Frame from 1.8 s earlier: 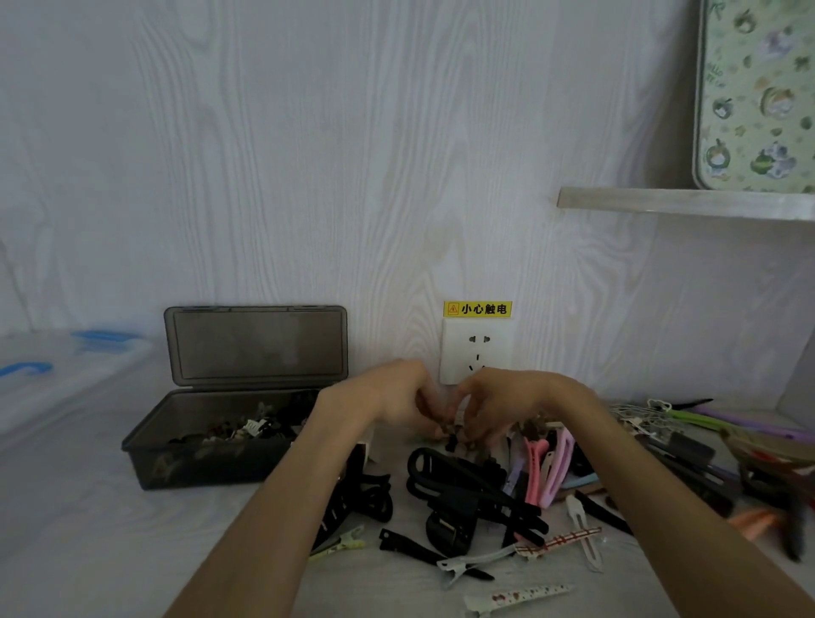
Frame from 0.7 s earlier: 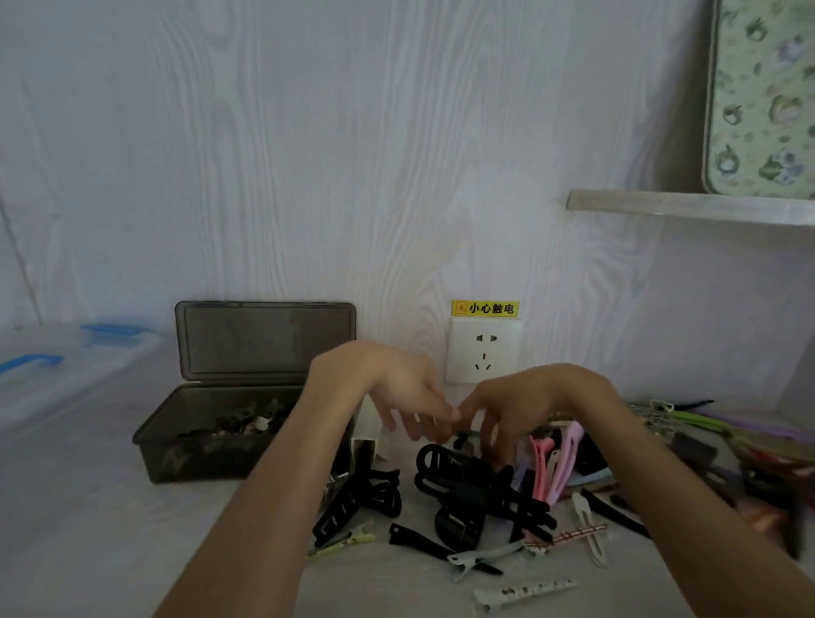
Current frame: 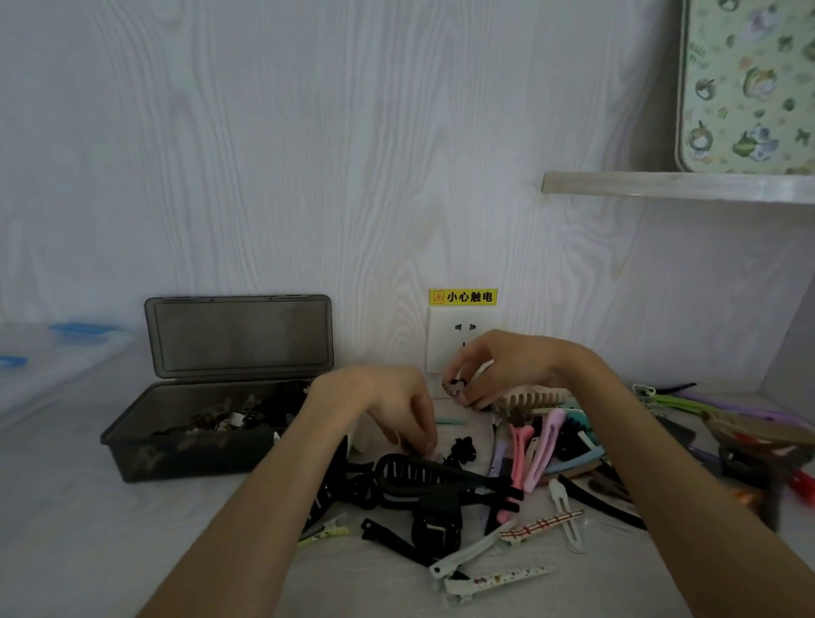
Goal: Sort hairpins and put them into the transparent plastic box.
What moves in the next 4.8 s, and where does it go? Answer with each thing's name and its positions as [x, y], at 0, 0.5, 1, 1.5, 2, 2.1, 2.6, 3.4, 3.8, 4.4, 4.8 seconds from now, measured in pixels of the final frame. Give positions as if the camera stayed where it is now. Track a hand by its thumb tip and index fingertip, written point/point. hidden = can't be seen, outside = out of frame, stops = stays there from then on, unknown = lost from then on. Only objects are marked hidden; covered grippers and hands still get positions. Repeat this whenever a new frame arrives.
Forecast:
long light pink hair clip: [545, 446] [545, 446] [545, 446] [545, 446] [545, 446] [545, 446] [545, 446] [545, 446] [545, 446] [531, 416] [507, 414]
mini black claw clip: hidden hidden hidden [453, 462] [426, 377] [421, 384] [264, 353] hidden hidden hidden hidden
mini black flower clip: [462, 450] [462, 450] [462, 450] [487, 427] [482, 380] [477, 397] [367, 356] hidden hidden hidden hidden
mini grey claw clip: [455, 385] [299, 382] hidden hidden hidden hidden hidden hidden hidden hidden hidden
left hand: [436, 447]/[438, 442] [283, 363]/[288, 358] [426, 440]/[435, 436] [452, 470]/[458, 448] [429, 388]/[428, 377] [425, 397]/[426, 387] [262, 362]/[268, 361] [497, 375]/[526, 375] [515, 409]/[509, 403] [533, 414]/[507, 421] [489, 366]/[483, 386]
right hand: [458, 403]/[443, 387] [309, 389]/[304, 348] [474, 468]/[437, 443] [493, 433]/[476, 429] [487, 382]/[465, 369] [484, 392]/[465, 389] [355, 368]/[347, 354] [569, 398]/[550, 396] [599, 438]/[554, 416] [572, 415]/[565, 401] [560, 449]/[547, 431]

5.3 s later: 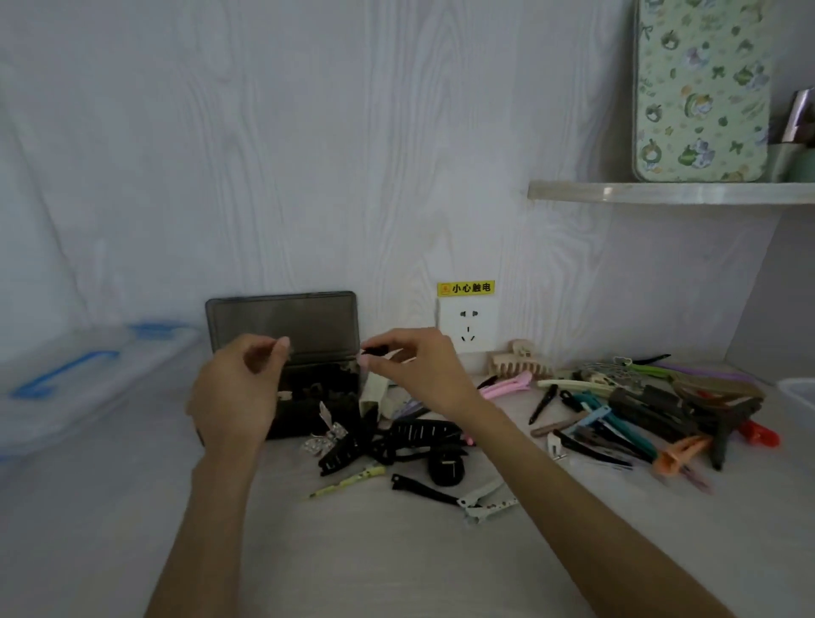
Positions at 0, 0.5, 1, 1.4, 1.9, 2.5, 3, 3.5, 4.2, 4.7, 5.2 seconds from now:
long orange hair clip: [681, 455] [681, 455] [681, 455] [634, 460] [628, 457] [657, 469] [626, 494] stops
long cream hair clip: [573, 384] [573, 384] [573, 384] [573, 384] [573, 384] [595, 317] [664, 228] stops
tan claw clip: [714, 389] [714, 389] [714, 389] [714, 389] [714, 389] [714, 389] [701, 359] [714, 363] [714, 363] [717, 388] [594, 366]
long light pink hair clip: [506, 386] [506, 386] [506, 386] [506, 386] [506, 386] [506, 386] [506, 386] [512, 382] stops
mini cream claw clip: hidden hidden hidden hidden hidden hidden [609, 351] [609, 351] [635, 372] hidden hidden
left hand: [280, 334]/[277, 344] [371, 352]/[369, 347] [454, 421]/[468, 405] [469, 417]/[480, 395] [489, 380]/[491, 373] [546, 371]/[562, 363] [583, 387]/[628, 373] [563, 393]/[565, 397] [511, 383]/[532, 372] [699, 418]/[687, 402] [580, 355]/[560, 378]
right hand: [362, 358]/[363, 347] [475, 390]/[460, 388] [676, 470]/[660, 437] [631, 464]/[627, 432] [660, 463]/[636, 433] [734, 445]/[680, 429] [742, 396]/[713, 368] [650, 366]/[623, 360] [626, 383]/[634, 394] [691, 361]/[677, 368] [712, 393]/[696, 404]

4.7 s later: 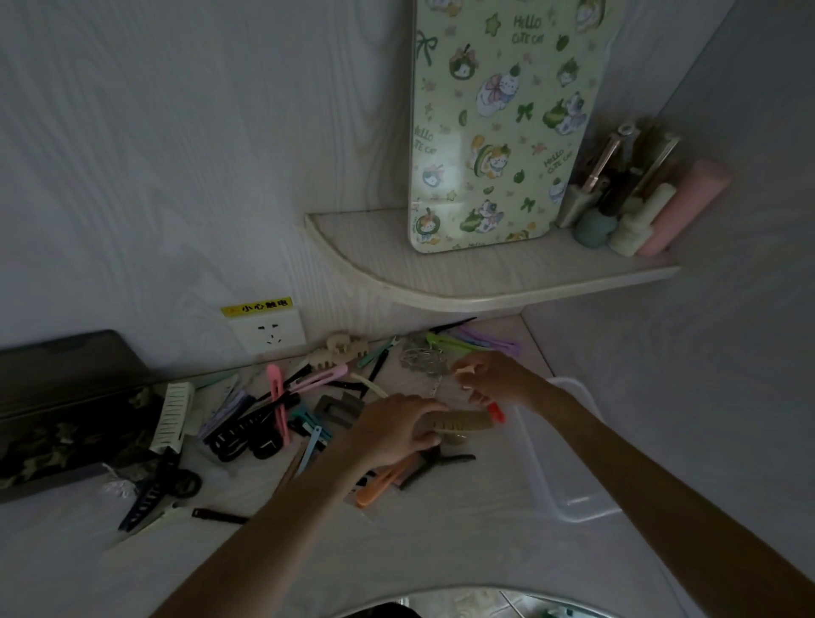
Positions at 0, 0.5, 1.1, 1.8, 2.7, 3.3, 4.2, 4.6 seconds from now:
clear plastic box with hinged lid: [567, 459] [567, 459] [567, 459] [567, 459] [567, 459] [495, 448] [493, 449] [482, 447]
tan claw clip: [455, 422] [384, 376] [364, 372] stops
mini cream claw clip: hidden hidden [198, 423] outside hidden hidden hidden hidden
left hand: [440, 437]/[446, 409] [373, 367]/[360, 377] [192, 420]/[204, 401] outside [454, 421]/[468, 401] [469, 444]/[458, 453] [467, 449]/[436, 455] [475, 453]/[457, 468]
right hand: [458, 376]/[455, 368] [467, 399]/[458, 400] [198, 429]/[196, 421] [34, 435]/[35, 455] [554, 476]/[583, 439] [497, 441]/[531, 414] [496, 438]/[526, 421] [475, 479]/[513, 403]

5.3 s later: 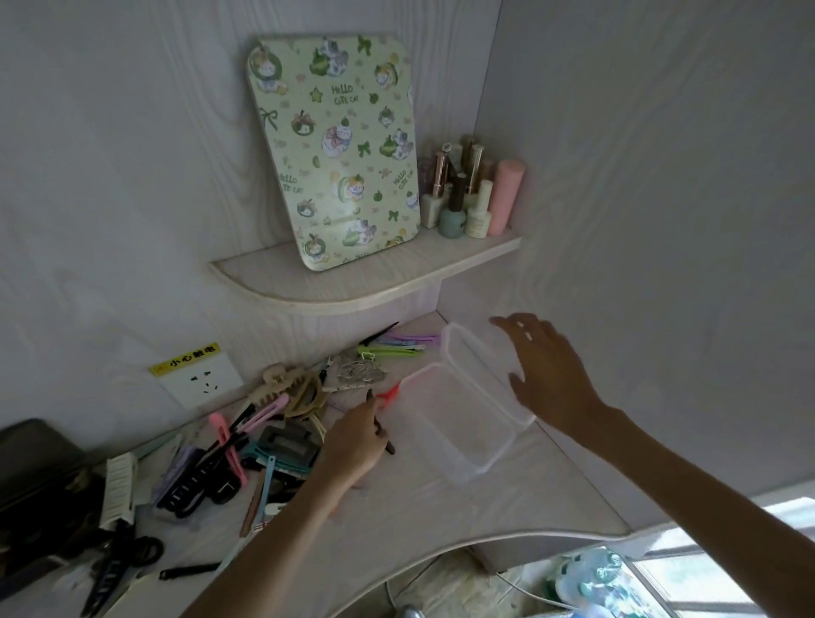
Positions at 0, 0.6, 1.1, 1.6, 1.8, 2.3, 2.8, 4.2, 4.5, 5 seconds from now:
clear plastic box with hinged lid: [458, 410] [477, 377] [446, 435] [448, 440] [447, 443] [444, 443] [451, 438] [460, 437] stops
long red hair clip: [387, 396] [387, 396] [387, 396] [387, 396] [387, 396] [395, 367] [423, 374] [431, 451] stops
long purple hair clip: [413, 339] [413, 339] [413, 339] [413, 339] [418, 343] [434, 356] [454, 371] [455, 441] stops
lime green hair clip: [388, 352] [388, 352] [388, 352] [388, 352] [388, 352] [388, 352] [388, 352] [388, 352] [388, 352] [360, 355]
left hand: [383, 424]/[384, 403] [473, 352]/[426, 347] [411, 406]/[411, 392] [412, 403]/[411, 386] [408, 411]/[400, 396] [400, 393]/[398, 386] [383, 409]/[379, 391] [401, 403]/[400, 405] [368, 356]/[372, 336] [333, 385]/[340, 384]
right hand: [513, 379]/[493, 324] [484, 429]/[465, 409] [493, 399]/[480, 376] [419, 369]/[411, 322] [402, 381]/[396, 331] [407, 369]/[407, 351] [431, 381]/[430, 377] [430, 349]/[436, 349] [419, 343]/[419, 327] [370, 363]/[372, 343]

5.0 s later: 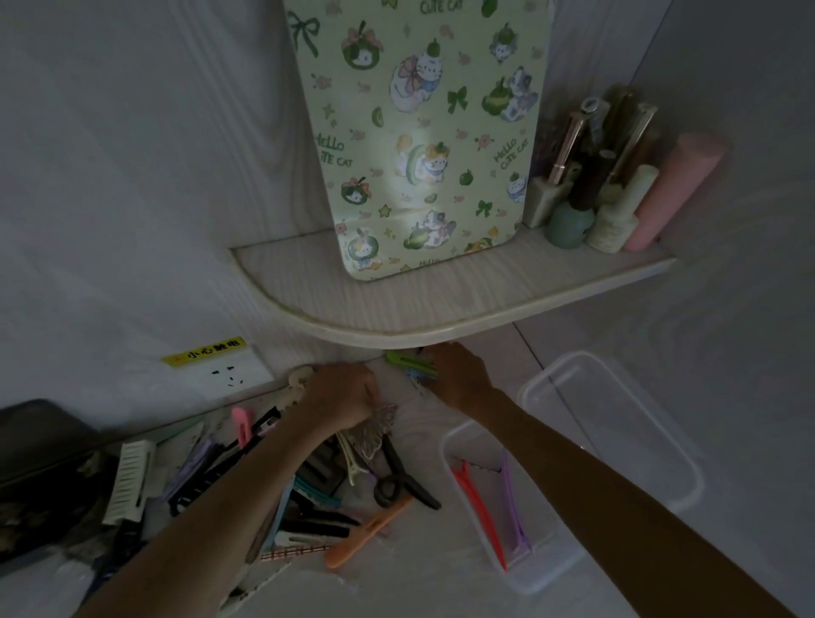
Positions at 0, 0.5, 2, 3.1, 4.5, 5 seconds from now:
lime green hair clip: [410, 363] [432, 354] [482, 510] [444, 477] stops
small white alligator clip: hidden hidden [457, 508] hidden [436, 465] [436, 465]
small teal alligator clip: hidden hidden hidden hidden [403, 386] [470, 429]
left hand: [373, 399]/[381, 397] [400, 374]/[414, 358] [442, 482]/[448, 476] [348, 415]/[341, 413] [338, 417]/[344, 380] [335, 388]/[339, 373]
right hand: [420, 376]/[426, 349] [453, 343]/[454, 338] [499, 493]/[497, 460] [400, 437]/[382, 423] [421, 386]/[408, 371] [344, 423]/[335, 407]

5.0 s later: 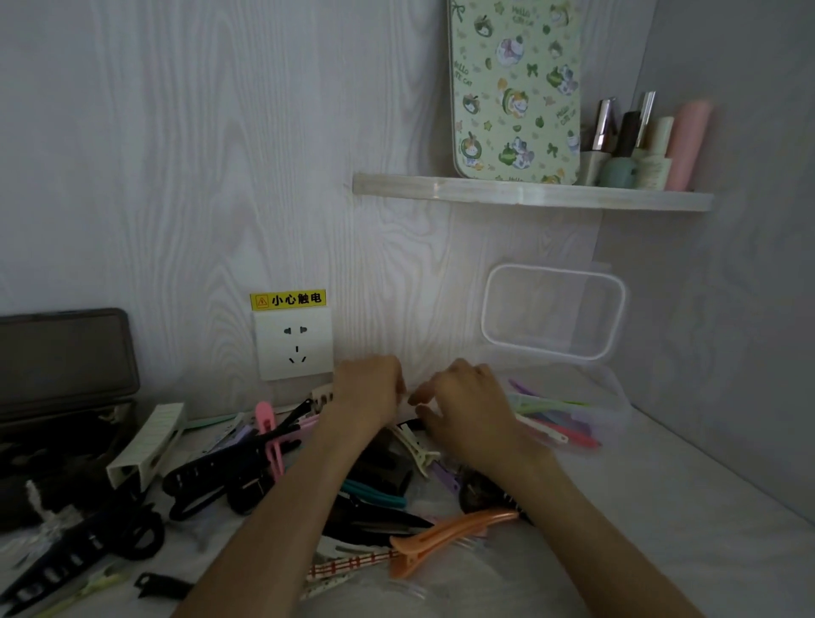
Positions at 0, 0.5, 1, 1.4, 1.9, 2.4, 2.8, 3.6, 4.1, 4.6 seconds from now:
long orange hair clip: [448, 538] [448, 538] [448, 538] [448, 538] [438, 525] [467, 533] [477, 476] [567, 441] stops
long cream hair clip: [415, 449] [415, 449] [415, 449] [415, 449] [417, 457] [431, 440] [433, 416] [560, 368] [546, 415] [546, 415]
slim black alligator clip: [414, 423] [416, 411] [558, 335] [538, 392] stops
white patterned alligator clip: hidden [393, 322] [435, 333] [547, 405] hidden hidden hidden hidden hidden hidden
left hand: [400, 384]/[402, 374] [383, 333]/[387, 329] [420, 329]/[433, 329] [513, 376]/[516, 361] [412, 447]/[422, 426] [416, 442]/[420, 413] [418, 421]/[412, 422] [530, 373]/[551, 349] [422, 451]/[439, 450] [432, 475]/[436, 461]
right hand: [417, 396]/[403, 388] [399, 411]/[399, 401] [566, 333]/[551, 329] [565, 354]/[568, 349] [476, 487]/[450, 439] [453, 420]/[454, 418] [457, 470]/[469, 478] [600, 364]/[583, 336] [463, 518]/[434, 474] [456, 510]/[444, 491]

